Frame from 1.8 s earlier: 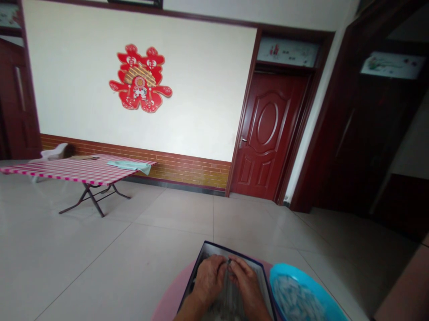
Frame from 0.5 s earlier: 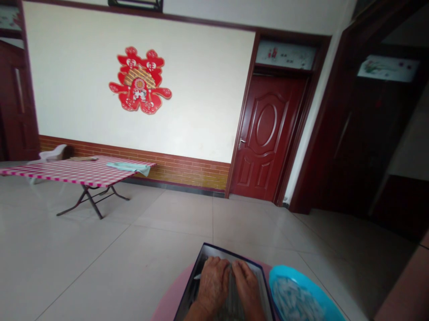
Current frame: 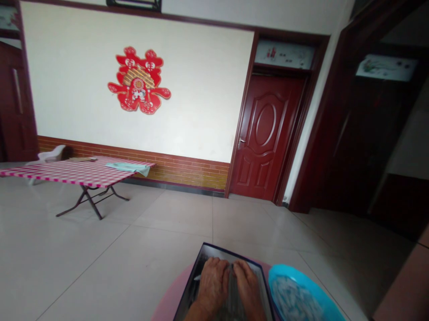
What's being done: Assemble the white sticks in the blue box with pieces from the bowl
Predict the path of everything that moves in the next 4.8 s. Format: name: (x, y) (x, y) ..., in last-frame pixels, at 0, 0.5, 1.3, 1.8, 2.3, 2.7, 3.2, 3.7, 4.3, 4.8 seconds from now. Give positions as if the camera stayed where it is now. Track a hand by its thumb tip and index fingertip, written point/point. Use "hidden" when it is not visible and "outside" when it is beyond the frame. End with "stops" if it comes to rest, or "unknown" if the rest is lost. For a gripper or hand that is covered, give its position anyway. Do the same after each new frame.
translucent white pen barrel: (213, 271) (213, 271) (213, 271) (214, 271) (213, 271) (213, 271) (213, 272) (213, 273) (214, 271) (223, 250)
left hand: (224, 268)/(230, 267) (225, 269)/(230, 268) (225, 269)/(231, 269) (225, 269)/(230, 269) (225, 270)/(231, 270) (224, 269)/(230, 269) (224, 269)/(230, 268) (224, 270)/(230, 266) (225, 268)/(231, 268) (219, 257)/(221, 259)

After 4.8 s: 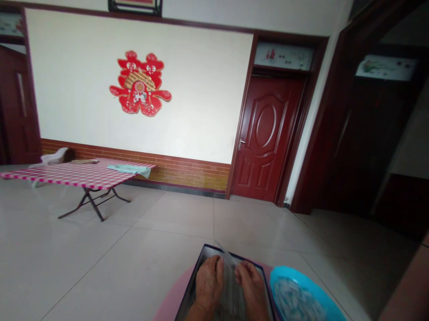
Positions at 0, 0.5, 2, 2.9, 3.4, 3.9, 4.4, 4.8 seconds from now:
translucent white pen barrel: (224, 252) (214, 254) (218, 260) (222, 264) (224, 265) (226, 263) (229, 263) (231, 263)
small translucent pen tip piece: hidden hidden hidden hidden (292, 282) (244, 258) (233, 262) (235, 260)
left hand: (220, 259)/(222, 261) (217, 258)/(214, 247) (217, 260)/(219, 255) (222, 264)/(223, 261) (223, 266)/(225, 263) (224, 267)/(229, 259) stops
right hand: (239, 265)/(236, 266) (213, 283)/(211, 283) (230, 296)/(224, 298) (287, 297)/(279, 291) (292, 280)/(289, 286) (247, 253)/(246, 255) (235, 266)/(235, 260) (236, 265)/(234, 259)

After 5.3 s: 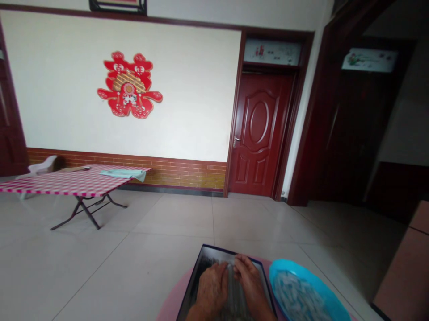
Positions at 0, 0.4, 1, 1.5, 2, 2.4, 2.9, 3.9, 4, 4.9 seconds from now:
translucent white pen barrel: (229, 266) (229, 266) (228, 266) (229, 264) (230, 264) (229, 266) (228, 267) (233, 267) (236, 282) hidden
small translucent pen tip piece: (233, 265) (232, 265) (231, 264) (232, 258) (233, 257) (231, 258) (230, 259) (237, 264) (242, 280) hidden
left hand: (224, 271)/(227, 264) (224, 273)/(226, 265) (226, 271)/(229, 267) (231, 265)/(232, 282) (232, 263)/(235, 284) (229, 264)/(231, 285) (230, 264)/(235, 278) (224, 275)/(231, 271) (227, 282)/(233, 281) unknown
right hand: (236, 260)/(234, 256) (236, 258)/(232, 253) (231, 260)/(229, 256) (234, 258)/(230, 251) (235, 255)/(226, 263) (233, 257)/(227, 262) (232, 257)/(227, 257) (251, 252)/(243, 252) (253, 254)/(246, 253) (246, 254)/(241, 254)

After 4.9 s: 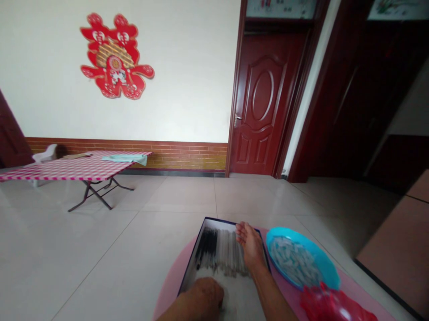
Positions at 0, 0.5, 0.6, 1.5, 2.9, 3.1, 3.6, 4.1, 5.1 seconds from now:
translucent white pen barrel: hidden hidden (224, 266) (216, 235) (228, 228) (227, 228) (207, 218) (209, 218) (224, 230)
thin black pen refill: hidden hidden hidden hidden hidden hidden hidden (212, 250) (243, 226)
right hand: (245, 224)/(241, 224) (237, 231)/(234, 229) (233, 238)/(229, 234) (239, 260)/(225, 249) unknown

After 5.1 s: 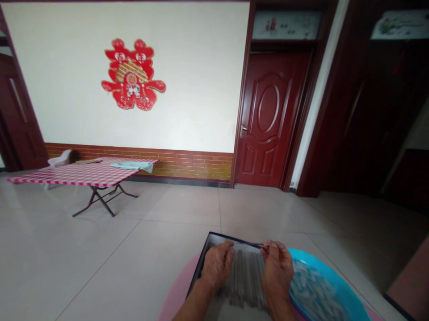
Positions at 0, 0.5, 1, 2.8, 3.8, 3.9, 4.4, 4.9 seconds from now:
thin black pen refill: (251, 244) (246, 249) (239, 247) hidden hidden hidden hidden hidden
left hand: (231, 250)/(234, 244) (236, 256)/(241, 251) (234, 252)/(238, 245) (234, 254)/(238, 247) (233, 251)/(237, 242) (232, 250)/(235, 242) (231, 249)/(234, 243) (232, 253)/(236, 250)
right hand: (273, 242)/(273, 242) (266, 240)/(267, 240) (245, 241)/(245, 240) (294, 280)/(294, 283) (241, 247)/(238, 239) (241, 247)/(238, 240) (243, 246)/(237, 241) (242, 247)/(237, 244)

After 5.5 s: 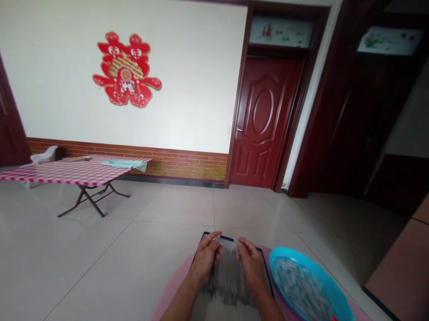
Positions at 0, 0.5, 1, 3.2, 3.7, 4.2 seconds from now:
translucent white pen barrel: (215, 238) (214, 237) (216, 241) hidden (226, 246) (226, 249)
small translucent pen tip piece: hidden hidden hidden (249, 241) (232, 245) (231, 248)
right hand: (240, 243)/(238, 239) (238, 243)/(236, 240) (234, 249)/(229, 247) (252, 242)/(248, 241) (235, 242)/(233, 240) (232, 245)/(230, 243)

